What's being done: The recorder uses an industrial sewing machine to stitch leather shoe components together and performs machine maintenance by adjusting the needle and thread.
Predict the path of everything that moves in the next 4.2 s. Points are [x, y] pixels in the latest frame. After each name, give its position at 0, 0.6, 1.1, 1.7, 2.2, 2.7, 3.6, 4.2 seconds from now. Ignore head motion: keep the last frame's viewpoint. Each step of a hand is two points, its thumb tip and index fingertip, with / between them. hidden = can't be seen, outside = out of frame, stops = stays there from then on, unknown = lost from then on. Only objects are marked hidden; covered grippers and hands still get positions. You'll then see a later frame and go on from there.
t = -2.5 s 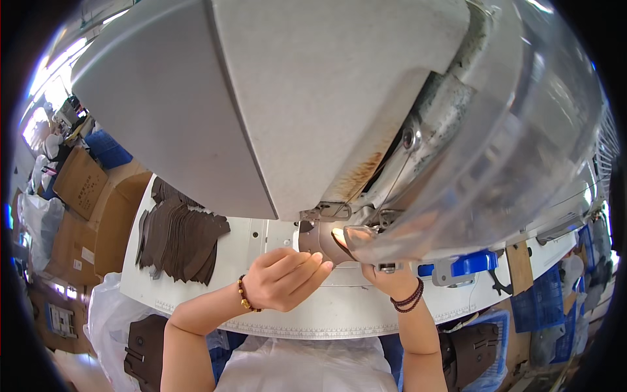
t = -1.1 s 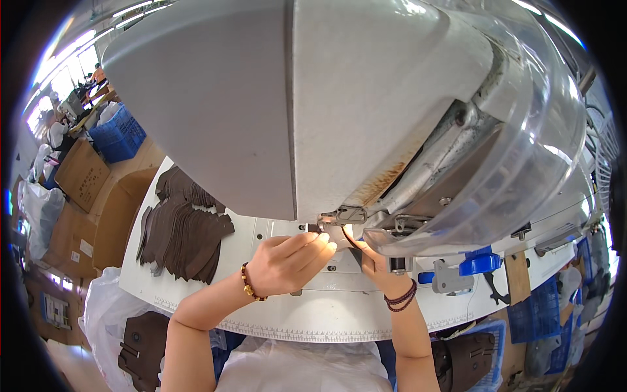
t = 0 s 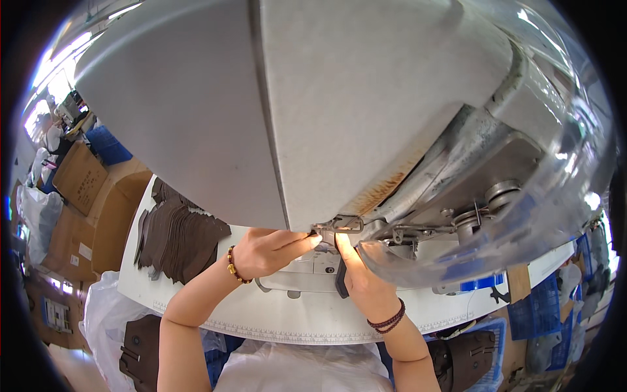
brown leather shoe upper with round badge: [341, 265] [345, 270] [360, 269] [403, 280] [356, 295] [340, 274] [393, 310] [356, 289]
curved brown leather strip: hidden hidden hidden hidden hidden hidden [218, 248] [310, 300]
left hand: [304, 251]/[317, 241] [303, 234]/[306, 230] [303, 251]/[309, 250] [352, 311]/[360, 304] [340, 276]/[342, 275] [215, 242]/[209, 238] [222, 239]/[216, 234] [301, 264]/[302, 246]
right hand: [357, 261]/[344, 232] [356, 248]/[343, 224] [378, 251]/[372, 236] [425, 305]/[434, 285] [376, 287]/[385, 262] [365, 248]/[376, 238] [429, 267]/[438, 247] [365, 249]/[358, 240]

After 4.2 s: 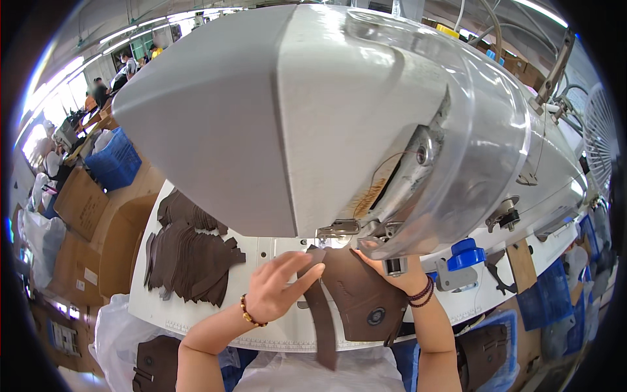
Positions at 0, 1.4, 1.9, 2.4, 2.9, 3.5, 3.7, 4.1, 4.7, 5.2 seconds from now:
brown leather shoe upper with round badge: [362, 294] [365, 290] [369, 285] [368, 284] [367, 277] [369, 292] [368, 292] [369, 290] [360, 278] [362, 279]
curved brown leather strip: [319, 306] [313, 244] [315, 243] [319, 243] [310, 250] [314, 250] [315, 250] [317, 250] [318, 249] [310, 282]
left hand: [308, 273]/[308, 256] [310, 267]/[327, 255] [311, 267]/[328, 252] [313, 264]/[328, 250] [326, 258]/[321, 246] [319, 285]/[338, 272] [322, 284]/[339, 270] [328, 284]/[336, 276] [318, 273]/[333, 262] [316, 274]/[323, 256]
right hand: [368, 255]/[360, 248] [360, 237]/[366, 230] [361, 233]/[365, 222] [360, 232]/[362, 218] [375, 317]/[369, 279] [383, 313]/[369, 298] [385, 311]/[368, 297] [395, 307]/[375, 295] [367, 320]/[352, 300] [335, 331]/[325, 306]

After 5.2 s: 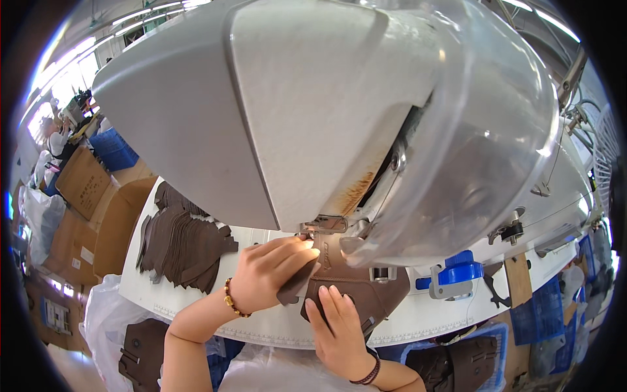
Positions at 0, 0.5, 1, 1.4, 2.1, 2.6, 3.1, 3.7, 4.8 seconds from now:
brown leather shoe upper with round badge: [353, 279] [349, 279] [348, 278] [346, 284] [347, 281] [370, 268] [387, 285] [354, 351] [348, 338]
curved brown leather strip: [298, 277] [309, 252] [308, 249] [304, 250] [296, 275] [317, 319] hidden hidden [324, 339]
left hand: [305, 270]/[313, 252] [302, 282]/[310, 276] [302, 279]/[308, 276] [298, 266]/[306, 263] [298, 258]/[314, 244] [318, 251]/[335, 236] [342, 298]/[355, 292] [310, 346]/[326, 341] [317, 340]/[334, 332]
right hand: [321, 330]/[312, 303] [326, 334]/[316, 316] [317, 335]/[311, 313] [311, 331]/[304, 305] [413, 315]/[433, 287] [578, 224]/[580, 218] [592, 187]/[588, 184] [563, 251]/[568, 248] [352, 326]/[359, 309]

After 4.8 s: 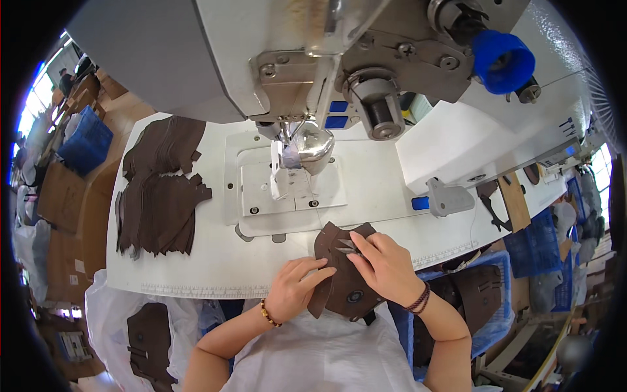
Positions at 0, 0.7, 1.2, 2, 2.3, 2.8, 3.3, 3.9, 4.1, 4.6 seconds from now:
brown leather shoe upper with round badge: [349, 276] [353, 279] [353, 278] [138, 189] [166, 192] stops
curved brown leather strip: [322, 279] [310, 277] [320, 279] [61, 176] hidden hidden hidden hidden hidden hidden
metal thread snips: [349, 247] [349, 251] [362, 254] [373, 180] hidden hidden hidden hidden hidden [342, 172]
left hand: [315, 281]/[332, 269] [316, 278]/[319, 272] [330, 275]/[317, 248] [73, 165]/[86, 151] [113, 179]/[103, 157] [286, 186]/[273, 176] [255, 161]/[251, 180] [275, 187]/[268, 199] [275, 187]/[269, 197] [270, 191]/[263, 173]
right hand: [352, 257]/[356, 236] [337, 260]/[354, 216] [349, 254]/[355, 226] [350, 176]/[355, 154] [300, 176]/[308, 128] [394, 145]/[383, 134] [335, 170]/[346, 157] [331, 163]/[352, 167] [329, 167]/[342, 169] [340, 175]/[318, 158]

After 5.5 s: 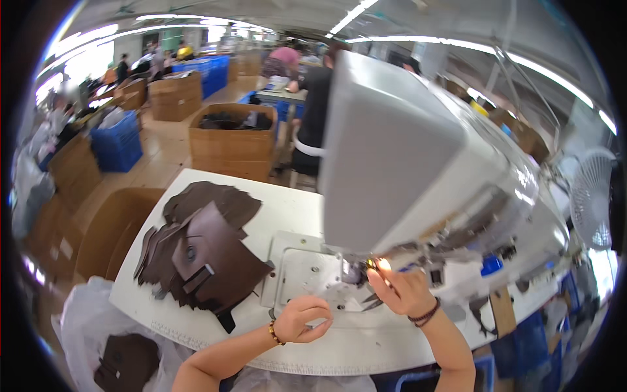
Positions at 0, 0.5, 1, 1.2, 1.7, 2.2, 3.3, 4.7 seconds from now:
metal thread snips: [374, 299] [322, 336] [350, 329] [416, 325] [492, 268] [363, 352] [496, 304] [470, 286]
empty gold bobbin: [371, 263] [350, 301] [334, 326] [335, 328] [336, 333] [368, 318] [495, 273] [508, 251]
bobbin wound with dark thread: [509, 252] [509, 252] [509, 252] [509, 252] [508, 248] [358, 332] hidden hidden
left hand: [328, 322]/[329, 317] [325, 315]/[342, 323] [331, 327]/[332, 336] [329, 330]/[332, 336] [335, 335]/[336, 344] [358, 316]/[366, 326] [382, 327]/[387, 328] [359, 342]/[372, 342]
right hand: [379, 281]/[372, 274] [320, 346]/[326, 337] [341, 333]/[343, 333] [410, 321]/[413, 314] [481, 248]/[509, 239] [369, 350]/[374, 332] [476, 285]/[497, 270] [466, 276]/[500, 250]

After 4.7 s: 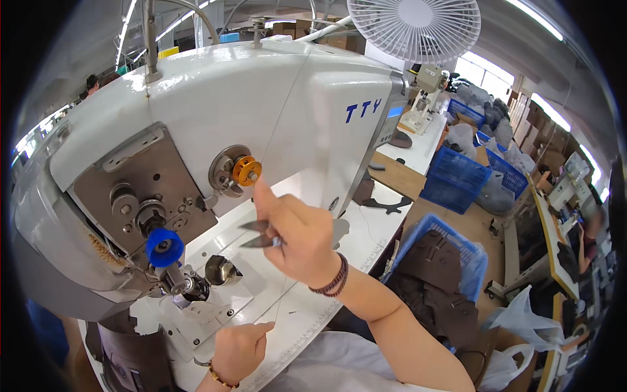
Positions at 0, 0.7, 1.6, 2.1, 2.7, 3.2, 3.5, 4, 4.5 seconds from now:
metal thread snips: [263, 234] [301, 233] [324, 162] [287, 230] [327, 202] [356, 170] [334, 216] [343, 195] [361, 164]
left hand: [262, 335]/[271, 325] [263, 335]/[267, 323] [260, 315]/[268, 301] [241, 314]/[250, 294] [241, 303]/[245, 280] [244, 305]/[249, 280] [251, 303]/[255, 276] [251, 299]/[250, 273] [253, 298]/[251, 278]
right hand: [260, 221]/[256, 170] [257, 216]/[258, 212] [280, 164]/[280, 163] [254, 201]/[258, 167] [299, 170]/[294, 166] [328, 137]/[323, 143] [297, 186]/[298, 187] [315, 175]/[313, 179] [345, 139]/[337, 133]

